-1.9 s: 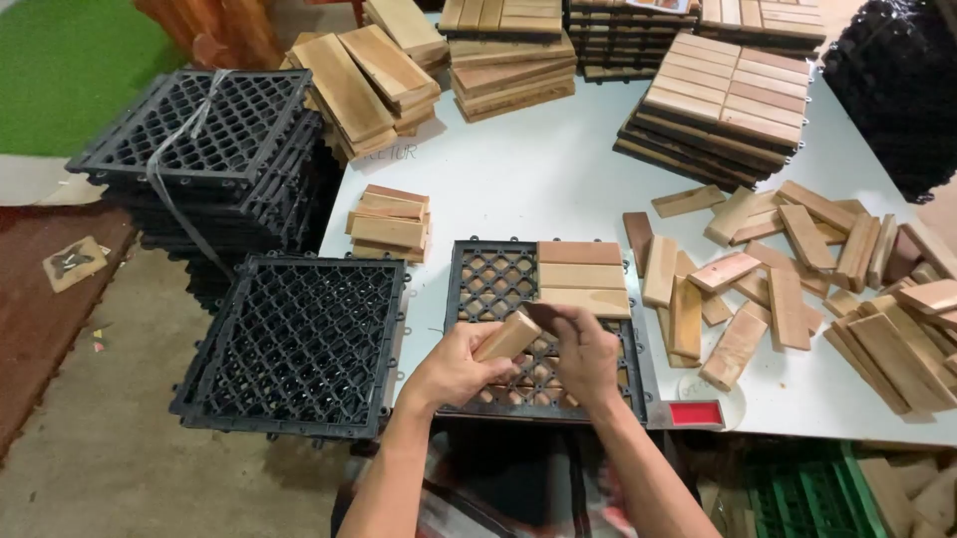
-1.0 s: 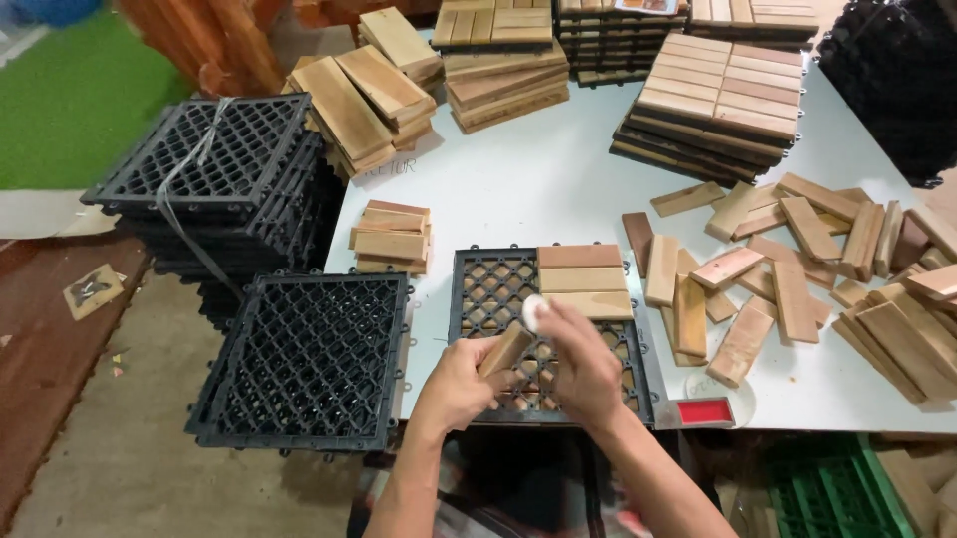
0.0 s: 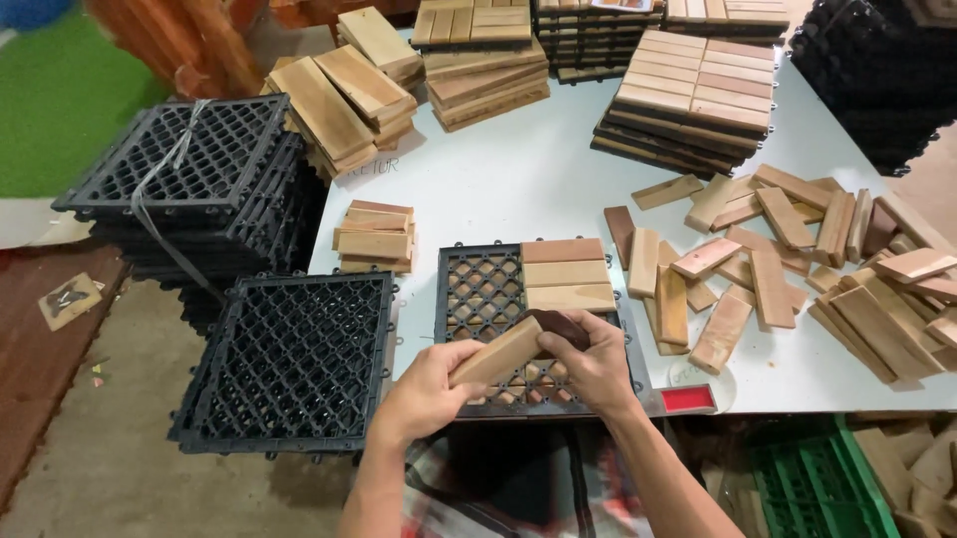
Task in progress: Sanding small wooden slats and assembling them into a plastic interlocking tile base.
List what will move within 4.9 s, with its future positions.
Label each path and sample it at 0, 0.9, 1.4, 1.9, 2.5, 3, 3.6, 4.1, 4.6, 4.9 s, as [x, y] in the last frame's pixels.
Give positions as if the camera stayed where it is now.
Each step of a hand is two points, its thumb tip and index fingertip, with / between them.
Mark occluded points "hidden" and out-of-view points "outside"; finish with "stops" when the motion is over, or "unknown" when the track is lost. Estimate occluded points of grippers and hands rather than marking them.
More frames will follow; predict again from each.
light wooden slat: [496, 354] [479, 346] [506, 344] [524, 347] [487, 344] [450, 312] [453, 329] [464, 328] [458, 331] [460, 323]
round sanding disc: [559, 327] [519, 306] [555, 312] [571, 321] [556, 321] [525, 398] [546, 359] [542, 359] [506, 377] [500, 383]
left hand: [485, 389]/[499, 359] [487, 350]/[494, 336] [502, 365]/[508, 358] [523, 374]/[518, 304] [485, 323]/[454, 275] [435, 292]/[397, 278] [438, 313]/[400, 304] [461, 300]/[454, 284] [459, 307]/[445, 288] [463, 297]/[447, 283]
right hand: [535, 337]/[539, 316] [530, 328]/[501, 324] [570, 330]/[561, 309] [560, 330]/[572, 311] [564, 329]/[559, 300] [547, 392]/[531, 389] [553, 385]/[553, 356] [550, 387]/[551, 368] [524, 400]/[504, 380] [509, 421]/[492, 396]

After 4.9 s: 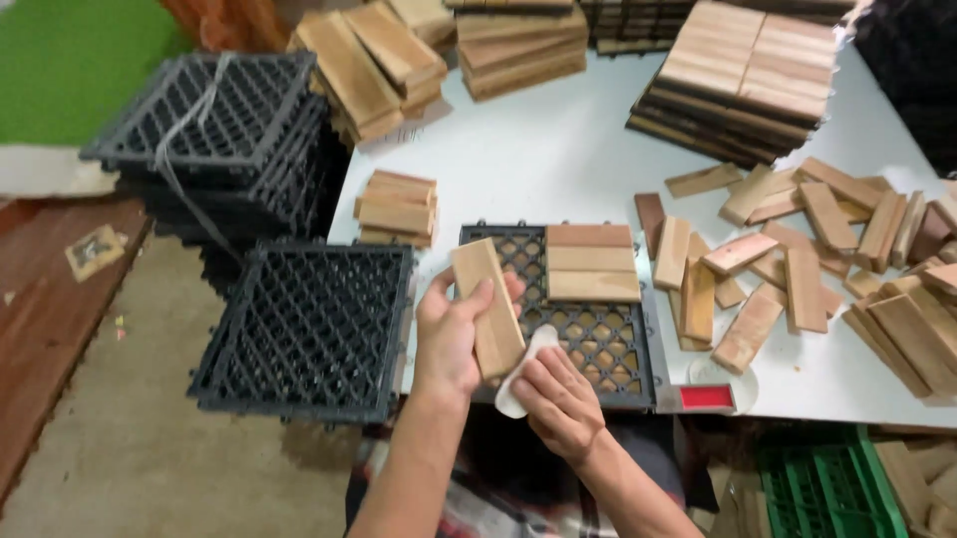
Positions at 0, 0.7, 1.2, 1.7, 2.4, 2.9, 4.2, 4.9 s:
light wooden slat: [487, 306] [490, 273] [470, 280] [478, 268] [482, 266] [479, 277] [483, 289] [518, 295]
round sanding disc: [525, 371] [539, 308] [564, 282] [553, 281] [524, 327] [553, 314] [519, 364] [555, 350]
left hand: [493, 281]/[477, 265] [475, 241]/[504, 258] [495, 264]/[487, 276] [485, 233]/[492, 265] [473, 221]/[496, 255] [477, 234]/[495, 271] [478, 253]/[494, 269] [524, 281]/[525, 268]
right hand: [532, 409]/[516, 383] [533, 328]/[545, 336] [576, 256]/[542, 233] [559, 269]/[535, 229] [528, 348]/[515, 331] [566, 342]/[556, 317] [526, 396]/[513, 361] [556, 338]/[595, 280]

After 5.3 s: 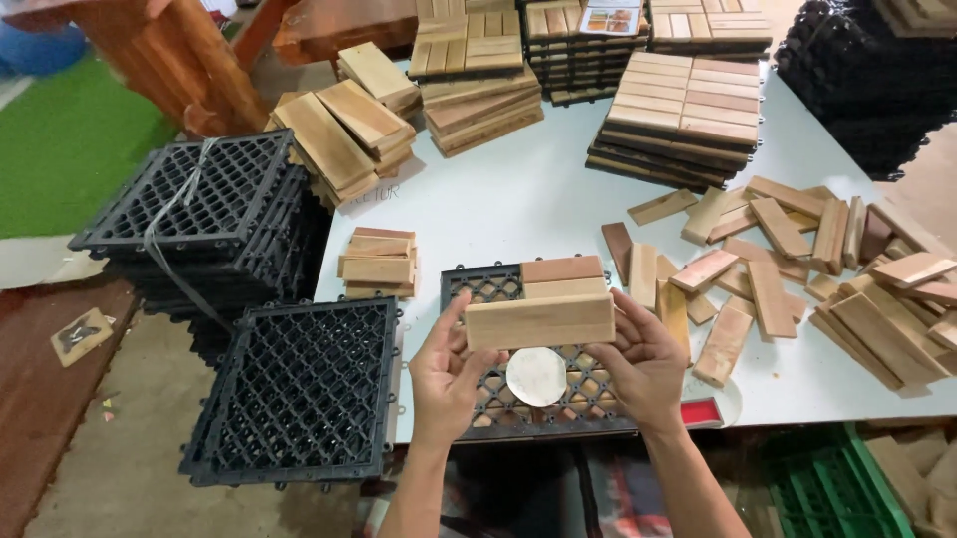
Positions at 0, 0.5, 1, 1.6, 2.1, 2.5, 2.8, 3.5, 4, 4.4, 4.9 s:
light wooden slat: [540, 321] [556, 335] [552, 340] [553, 349] [546, 334] [557, 345] [575, 359] [577, 353] [576, 349] [576, 341] [583, 341]
round sanding disc: [537, 375] [537, 375] [537, 375] [537, 375] [537, 375] [537, 375] [537, 375] [485, 357] stops
left hand: [489, 350]/[461, 296] [497, 368]/[485, 310] [497, 379]/[484, 315] [508, 338]/[506, 368] [507, 366]/[493, 312] [515, 336]/[515, 375] [551, 374]/[549, 371] [484, 386]/[469, 378] [544, 368]/[524, 340] [549, 362]/[525, 333] [590, 369]/[529, 296]
right hand: [589, 348]/[621, 288] [614, 364]/[629, 299] [611, 368]/[621, 298] [605, 326]/[601, 353] [612, 332]/[602, 306] [613, 328]/[614, 359] [621, 346]/[626, 366] [624, 346]/[619, 375] [600, 365]/[631, 345] [604, 355]/[623, 353] [593, 358]/[632, 325]

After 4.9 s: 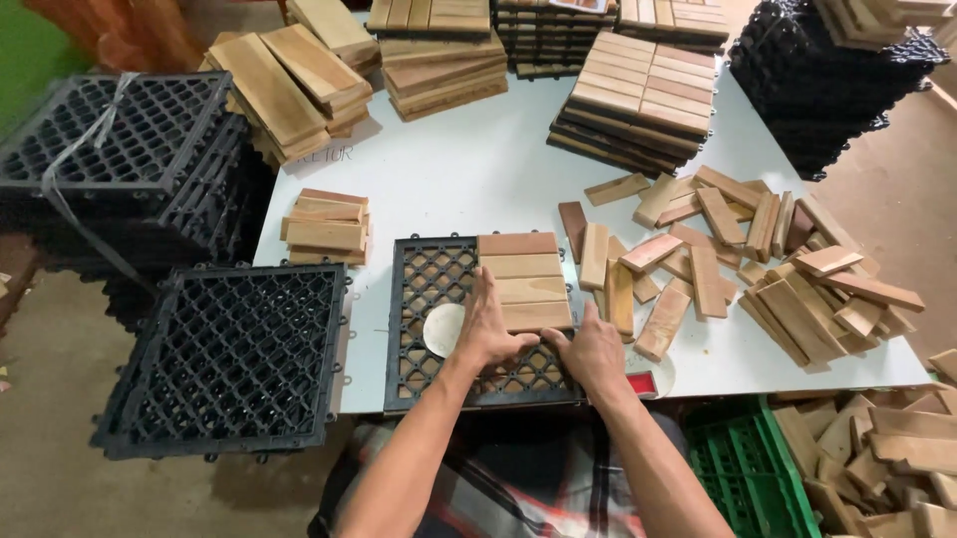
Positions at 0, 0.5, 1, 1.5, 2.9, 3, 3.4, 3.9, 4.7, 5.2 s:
pair of tan and olive slats: [792, 317] [792, 317] [792, 317] [792, 317] [627, 287] [632, 279] [621, 282] [621, 282] hidden hidden
brown wooden slat: hidden hidden hidden [744, 241] [744, 241] [744, 241] [744, 241] [751, 240] [615, 256] [610, 257]
stack of tan wooden slats: [783, 326] [783, 326] [783, 326] [783, 326] [783, 326] [783, 326] [783, 326] [786, 288] [651, 270] [658, 276]
left hand: [541, 343]/[486, 269] [534, 312]/[520, 271] [610, 304]/[597, 266] [732, 335]/[736, 281] [646, 314]/[612, 295] [676, 310]/[649, 277] [725, 311]/[727, 273] [711, 270]/[727, 242] [621, 286]/[592, 244] [639, 289]/[623, 245]
right hand: [544, 333]/[583, 303] [535, 324]/[561, 287] [620, 313]/[639, 282] [760, 321]/[790, 291] [651, 302]/[657, 281] [704, 293]/[714, 274] [767, 345]/[815, 307] [757, 333]/[802, 308] [636, 297]/[678, 266] [665, 287]/[680, 269]

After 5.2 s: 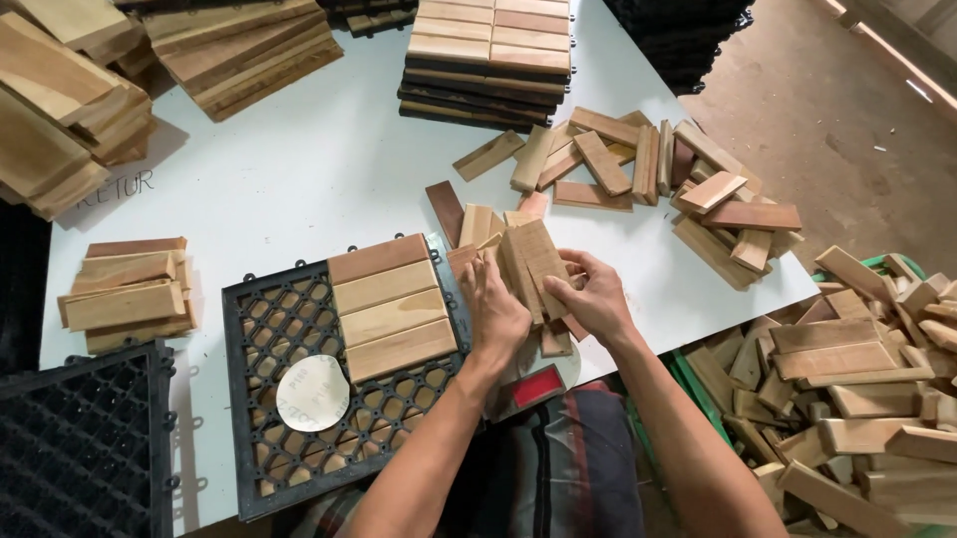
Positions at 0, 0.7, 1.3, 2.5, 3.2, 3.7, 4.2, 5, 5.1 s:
dark reddish wooden slat: [751, 215] [751, 215] [751, 215] [640, 253] [531, 258] [492, 297] [334, 399] [256, 414] [247, 408]
stack of tan wooden slats: [532, 269] [537, 266] [508, 250] [508, 250] hidden hidden hidden hidden hidden
bunch of mixed wooden slats: [727, 239] [727, 239] [727, 239] [608, 263] [542, 304] [497, 302] [522, 302] stops
left hand: [512, 292]/[485, 243] [529, 284]/[504, 249] [688, 257]/[685, 191] [569, 253]/[592, 227] [510, 298]/[498, 265] [474, 291]/[489, 269] [364, 394]/[357, 353] [304, 409]/[290, 373] [290, 406]/[275, 371]
right hand: [540, 282]/[555, 252] [576, 282]/[569, 255] [739, 292]/[816, 224] [602, 311]/[655, 243] [538, 250]/[559, 221] [520, 301]/[508, 299] [383, 439]/[378, 390] [335, 453]/[323, 392] [353, 418]/[342, 373]

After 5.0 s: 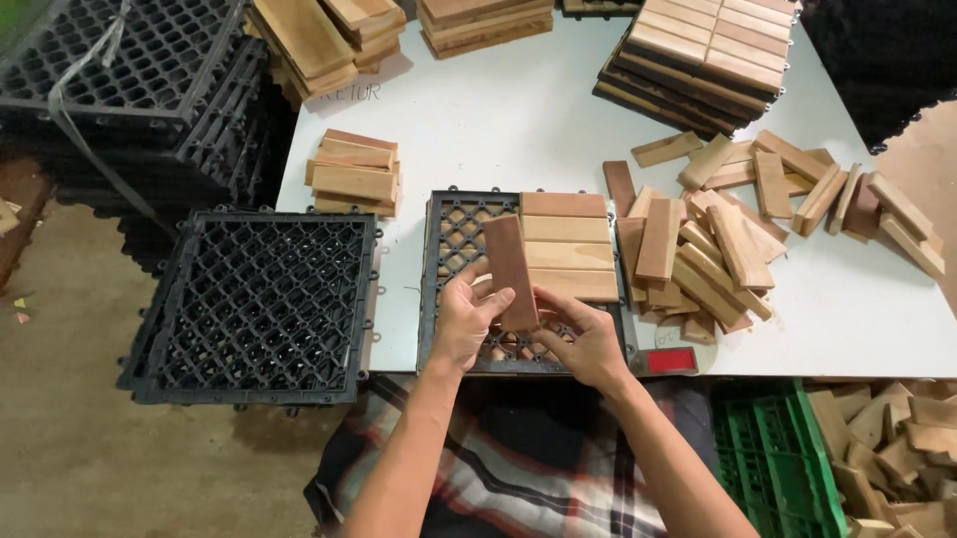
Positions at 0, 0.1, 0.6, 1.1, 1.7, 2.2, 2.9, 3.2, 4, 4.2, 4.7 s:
round sanding disc: [484, 295] [484, 295] [507, 282] [529, 285] [541, 268] [569, 262] [532, 279] [530, 284] [529, 278] [535, 287] [533, 278]
dark reddish wooden slat: [510, 272] [501, 267] [475, 270] [446, 274] [475, 245] [484, 250] [468, 273] [482, 266] [475, 264] [492, 275] [463, 264]
left hand: [515, 291]/[506, 262] [504, 286]/[495, 257] [474, 279]/[466, 262] [457, 276]/[444, 266] [544, 256]/[537, 249] [534, 257]/[526, 261] [514, 285]/[504, 268] [541, 294]/[531, 276] [537, 281]/[526, 271] [553, 303]/[545, 291] [509, 272]/[505, 268]
right hand: [523, 336]/[533, 283] [535, 317]/[541, 277] [473, 349]/[482, 288] [555, 290]/[547, 299] [557, 256]/[543, 207] [580, 275]/[571, 231] [555, 260]/[535, 233] [527, 260]/[502, 235] [544, 270]/[523, 236] [546, 246]/[508, 247] [552, 272]/[535, 242]

